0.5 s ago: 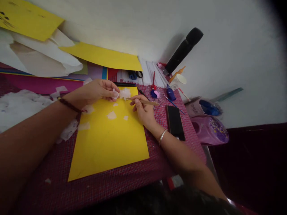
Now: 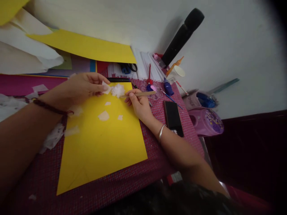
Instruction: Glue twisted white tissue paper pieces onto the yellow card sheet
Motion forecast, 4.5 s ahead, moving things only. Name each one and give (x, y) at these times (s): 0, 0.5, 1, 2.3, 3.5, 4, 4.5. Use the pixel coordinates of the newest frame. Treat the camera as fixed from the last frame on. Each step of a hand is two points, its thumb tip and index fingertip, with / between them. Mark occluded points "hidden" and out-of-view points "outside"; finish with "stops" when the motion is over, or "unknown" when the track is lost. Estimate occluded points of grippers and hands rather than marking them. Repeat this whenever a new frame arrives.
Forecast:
thin wooden craft stick: (140, 94) (139, 94) (140, 96) (128, 103) (137, 98) stops
white tissue piece: (106, 87) (118, 99) (118, 100) hidden hidden hidden hidden
white tissue piece: (104, 116) (104, 116) (104, 116) (104, 116) (104, 116) (104, 95) (112, 94)
left hand: (112, 90)/(107, 86) (117, 98)/(116, 98) (116, 94)/(114, 95) unknown
right hand: (128, 91)/(126, 97) (130, 89)/(127, 93) (129, 92)/(127, 98) (125, 101)/(119, 101) (125, 96)/(124, 101) (128, 94)/(125, 96) (127, 93)/(125, 96)

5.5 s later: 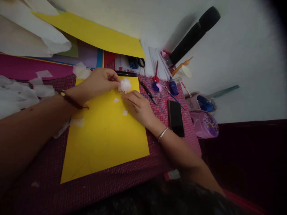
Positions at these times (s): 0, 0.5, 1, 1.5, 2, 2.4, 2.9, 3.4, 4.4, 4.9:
thin wooden craft stick: (133, 103) (150, 93) (136, 98) (130, 97) (151, 95) (151, 91) (153, 89) (155, 90) (152, 89) (156, 90)
left hand: (118, 85)/(119, 85) (112, 72)/(111, 74) (113, 78)/(112, 79) (119, 88)/(117, 85) (113, 86)/(116, 84) (126, 89)/(127, 79) (117, 85)/(122, 79) (130, 89)/(132, 81) (114, 93)/(112, 95) (126, 115)/(124, 120)
right hand: (126, 100)/(120, 101) (138, 89)/(134, 92) (130, 96)/(124, 97) (126, 101)/(119, 97) (141, 90)/(134, 96) (141, 84)/(135, 91) (146, 79)/(139, 86) (149, 79)/(143, 84) (146, 80)/(140, 87) (149, 80)/(141, 88)

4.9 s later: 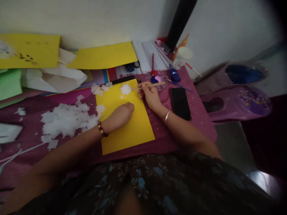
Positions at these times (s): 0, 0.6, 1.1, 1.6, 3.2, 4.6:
thin wooden craft stick: (150, 86) (140, 96) (133, 107) (131, 106) (143, 97) (137, 98)
white tissue piece: (100, 109) (99, 112) (120, 106) (121, 108) (113, 99) hidden
left hand: (131, 112)/(131, 115) (100, 111)/(97, 111) (124, 108)/(121, 107) (110, 112)/(109, 105) (115, 96)/(115, 98) (72, 97)/(72, 97)
right hand: (141, 81)/(138, 88) (130, 95)/(130, 99) (122, 108)/(125, 107) (122, 108)/(125, 110) (131, 92)/(132, 98) (129, 96)/(132, 102)

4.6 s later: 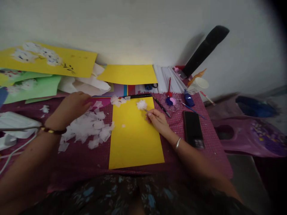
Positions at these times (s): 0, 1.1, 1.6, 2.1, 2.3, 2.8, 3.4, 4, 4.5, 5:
thin wooden craft stick: (154, 115) (156, 113) (156, 113) (155, 113) (155, 113) (157, 111) (164, 112) (163, 112) stops
pair of black pens: (139, 96) (139, 96) (139, 96) (139, 96) (142, 97) (133, 86) hidden hidden hidden hidden
left hand: (95, 103)/(94, 103) (102, 110)/(97, 112) (119, 104)/(121, 96) (105, 109)/(106, 108) (123, 105)/(127, 99) (127, 90)/(123, 86) (146, 108)/(149, 106) (146, 104)/(143, 105) (145, 102)/(143, 104) (146, 99)/(145, 97)
right hand: (147, 113)/(148, 118) (150, 110)/(149, 115) (149, 111)/(149, 115) (149, 111)/(149, 115) (149, 111)/(149, 115) (151, 109)/(150, 113) (156, 105)/(154, 108) (156, 105)/(154, 110) (154, 106)/(152, 110) (154, 106)/(152, 111)

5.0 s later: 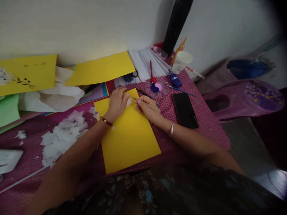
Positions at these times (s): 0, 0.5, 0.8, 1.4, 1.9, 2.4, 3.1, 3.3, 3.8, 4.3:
thin wooden craft stick: (146, 103) (145, 104) (144, 104) (145, 104) (144, 104) (144, 104) (142, 104) (142, 103) (131, 121) (133, 114)
left hand: (127, 94)/(127, 92) (130, 104)/(129, 103) (121, 98)/(119, 101) (128, 104)/(129, 103) (129, 102)/(128, 99) (125, 99)/(122, 96) (123, 96)/(118, 106) (123, 94)/(123, 103) (75, 135)/(75, 137) (91, 145)/(93, 145)
right hand: (136, 100)/(136, 105) (136, 100)/(136, 105) (135, 101)/(135, 105) (135, 101)/(136, 106) (134, 101)/(136, 106) (134, 101)/(136, 106) (134, 102)/(135, 106) (134, 103)/(135, 107) (126, 126)/(126, 127) (125, 119)/(128, 119)

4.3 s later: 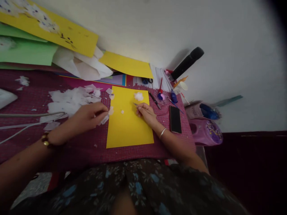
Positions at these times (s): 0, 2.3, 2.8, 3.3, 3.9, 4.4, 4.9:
thin wooden craft stick: (142, 107) (138, 111) (153, 100) (153, 105) (153, 113) hidden hidden
yellow hot glue gun: hidden hidden hidden (147, 94) (169, 100) (146, 104) (139, 106)
right hand: (138, 107)/(138, 110) (135, 114)/(134, 115) (152, 103)/(148, 102) (149, 109)/(143, 99) (167, 98)/(161, 102) (141, 108)/(141, 108) (133, 109)/(135, 109)

